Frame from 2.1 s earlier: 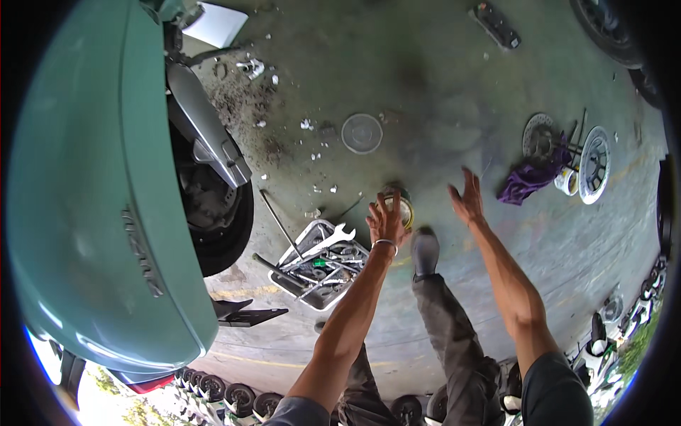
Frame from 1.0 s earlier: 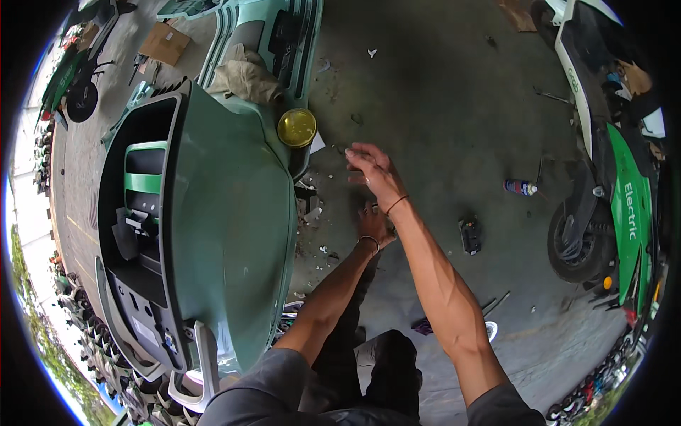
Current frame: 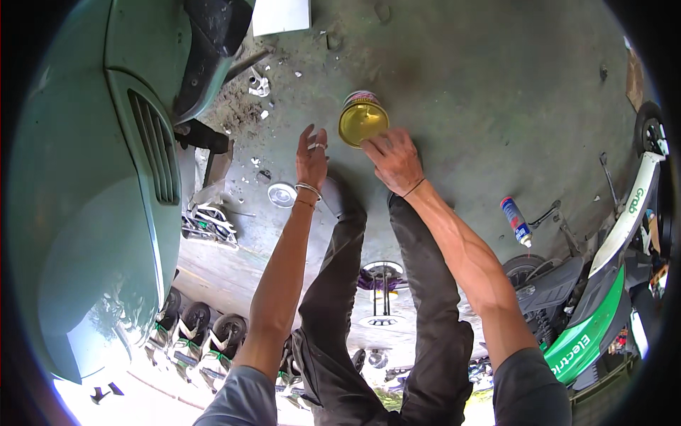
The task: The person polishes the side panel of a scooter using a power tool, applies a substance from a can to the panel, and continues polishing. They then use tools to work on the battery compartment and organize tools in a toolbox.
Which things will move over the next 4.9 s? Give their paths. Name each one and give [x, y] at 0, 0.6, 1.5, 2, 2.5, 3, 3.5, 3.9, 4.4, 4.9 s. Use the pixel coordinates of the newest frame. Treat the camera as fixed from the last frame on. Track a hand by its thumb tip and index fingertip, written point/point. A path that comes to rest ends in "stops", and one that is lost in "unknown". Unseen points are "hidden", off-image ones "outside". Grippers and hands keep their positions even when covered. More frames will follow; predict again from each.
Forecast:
black cordless impact wrench: hidden hidden hidden [82, 118] [82, 118] [82, 118] [96, 123] [94, 212] [90, 198] [99, 174]
yellow polishing pad attachment: hidden hidden hidden [87, 149] [87, 149] [87, 149] [110, 158] [95, 252] [124, 252] [155, 251]
left hand: [329, 134]/[312, 124] [332, 109]/[335, 112] [285, 210]/[312, 193] [170, 355]/[174, 329] [153, 377]/[147, 358] [123, 311]/[131, 302] [94, 228]/[103, 224] [92, 201]/[93, 194] [86, 202]/[86, 199] [98, 187]/[97, 180]
right hand: [380, 159]/[366, 143] [376, 98]/[387, 90] [332, 234]/[332, 211] [185, 349]/[181, 338] [135, 344]/[129, 330] [83, 153]/[85, 137] [99, 135]/[100, 122] [87, 237]/[90, 218] [77, 231]/[80, 230] [163, 251]/[162, 249]

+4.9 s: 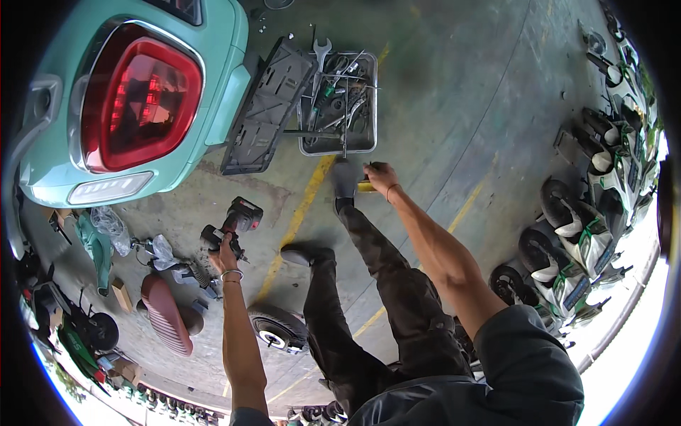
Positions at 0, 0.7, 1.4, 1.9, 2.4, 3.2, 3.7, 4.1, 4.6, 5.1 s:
black cordless impact wrench: [230, 230] [324, 198] [436, 223] [429, 243] outside hidden hidden hidden hidden hidden
yellow polishing pad attachment: [366, 186] [366, 119] [366, 119] [366, 119] [366, 119] hidden hidden hidden hidden hidden
long steel socket: hidden hidden hidden [356, 189] [125, 420] hidden hidden hidden hidden hidden
left hand: [232, 231]/[231, 233] [330, 191]/[321, 165] [330, 130]/[325, 126] [355, 197]/[342, 193] [128, 403]/[122, 398] unknown
right hand: [364, 166]/[368, 175] [338, 208]/[321, 180] [423, 222]/[426, 213] [414, 267]/[415, 243] outside unknown

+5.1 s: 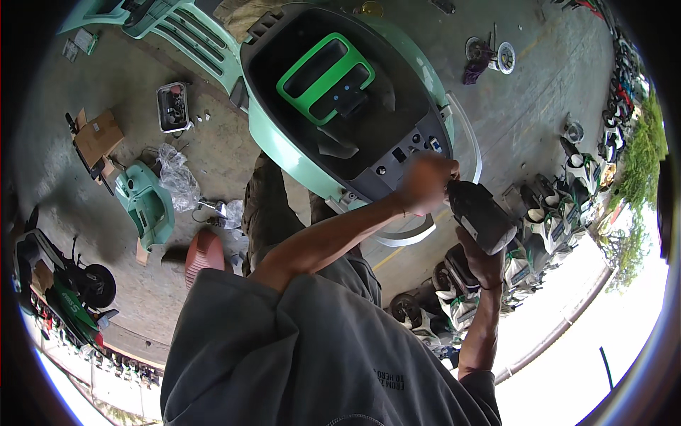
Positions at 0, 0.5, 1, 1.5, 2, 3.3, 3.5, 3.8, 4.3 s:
black cordless impact wrench: [481, 217] [491, 195] [499, 190] [378, 35] [368, 31] [330, 51] [325, 50] [331, 52] [314, 56]
left hand: [457, 185]/[451, 179] [464, 169]/[457, 163] [467, 168]/[463, 161] [353, 36]/[349, 17] [337, 47]/[327, 20] [301, 66]/[291, 49] [304, 65]/[291, 48] [306, 66]/[290, 49] [296, 64]/[282, 51]
right hand: [459, 232]/[466, 216] [470, 215]/[475, 200] [481, 217]/[489, 196] [378, 65]/[381, 58] [361, 55]/[367, 47] [335, 75]/[336, 74] [334, 76]/[332, 73] [335, 79]/[335, 63] [316, 79]/[321, 76]

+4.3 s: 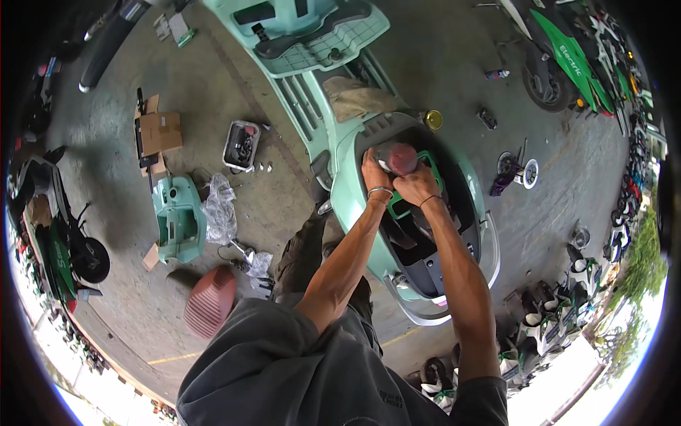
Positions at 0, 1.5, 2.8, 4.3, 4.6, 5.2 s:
black cordless impact wrench: [397, 161] [327, 293] stops
black battery compartment tub with green bracket: [420, 208] [420, 208] [420, 208] [473, 248] [465, 245] [437, 161]
left hand: [375, 160]/[367, 145] [337, 301]/[343, 300] [380, 279]/[377, 272] [427, 180]/[414, 160] [421, 175]/[407, 152] [432, 156]/[412, 137]
right hand: [394, 179]/[396, 177] [316, 301]/[327, 299] [353, 310]/[352, 309] [498, 314]/[500, 315] [488, 311]/[492, 313] [446, 305]/[441, 292]

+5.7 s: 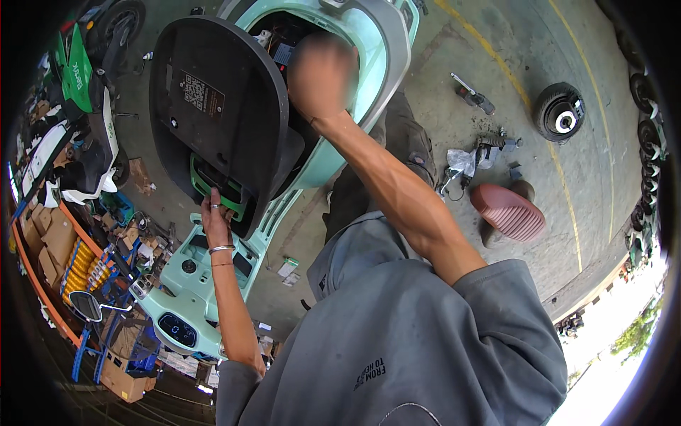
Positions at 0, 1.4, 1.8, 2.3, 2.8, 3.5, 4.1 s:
black battery compartment tub with green bracket: [221, 122] [249, 125] [239, 126] [226, 131] stops
left hand: [215, 192]/[216, 190] [320, 203]/[317, 203] [310, 189]/[317, 188] [324, 163]/[332, 172] [398, 29]/[396, 47] [438, 31]/[441, 44] unknown
right hand: [301, 77]/[319, 44] [320, 122]/[315, 91] [327, 119]/[319, 91] [528, 131]/[528, 134] [549, 59]/[546, 61] unknown

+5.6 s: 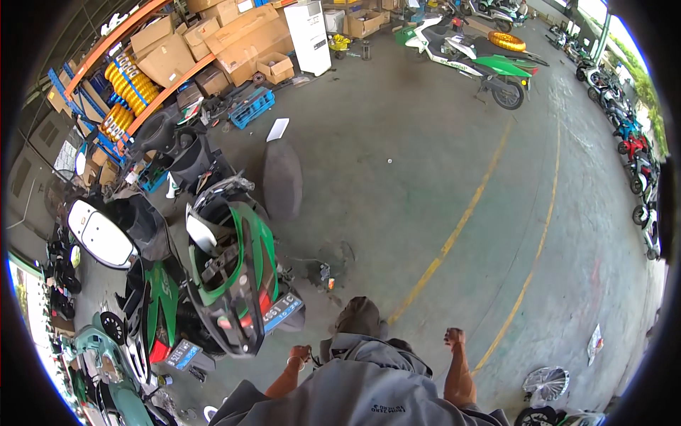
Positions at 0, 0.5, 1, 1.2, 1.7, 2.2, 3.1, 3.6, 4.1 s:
left hand: [299, 351]/[299, 358] [314, 209]/[317, 218] [328, 125]/[327, 131] [324, 120]/[321, 124] [320, 68]/[320, 71] [348, 50]/[347, 52] [384, 28]/[383, 30] [396, 39]/[393, 42] [379, 38]/[377, 41]
right hand: [433, 333]/[431, 334] [418, 230]/[416, 235] [404, 141]/[404, 141] [399, 93]/[399, 95] [379, 81]/[378, 82] [394, 56]/[393, 57] [401, 31]/[400, 34] [394, 40]/[393, 44] [406, 46]/[405, 48]

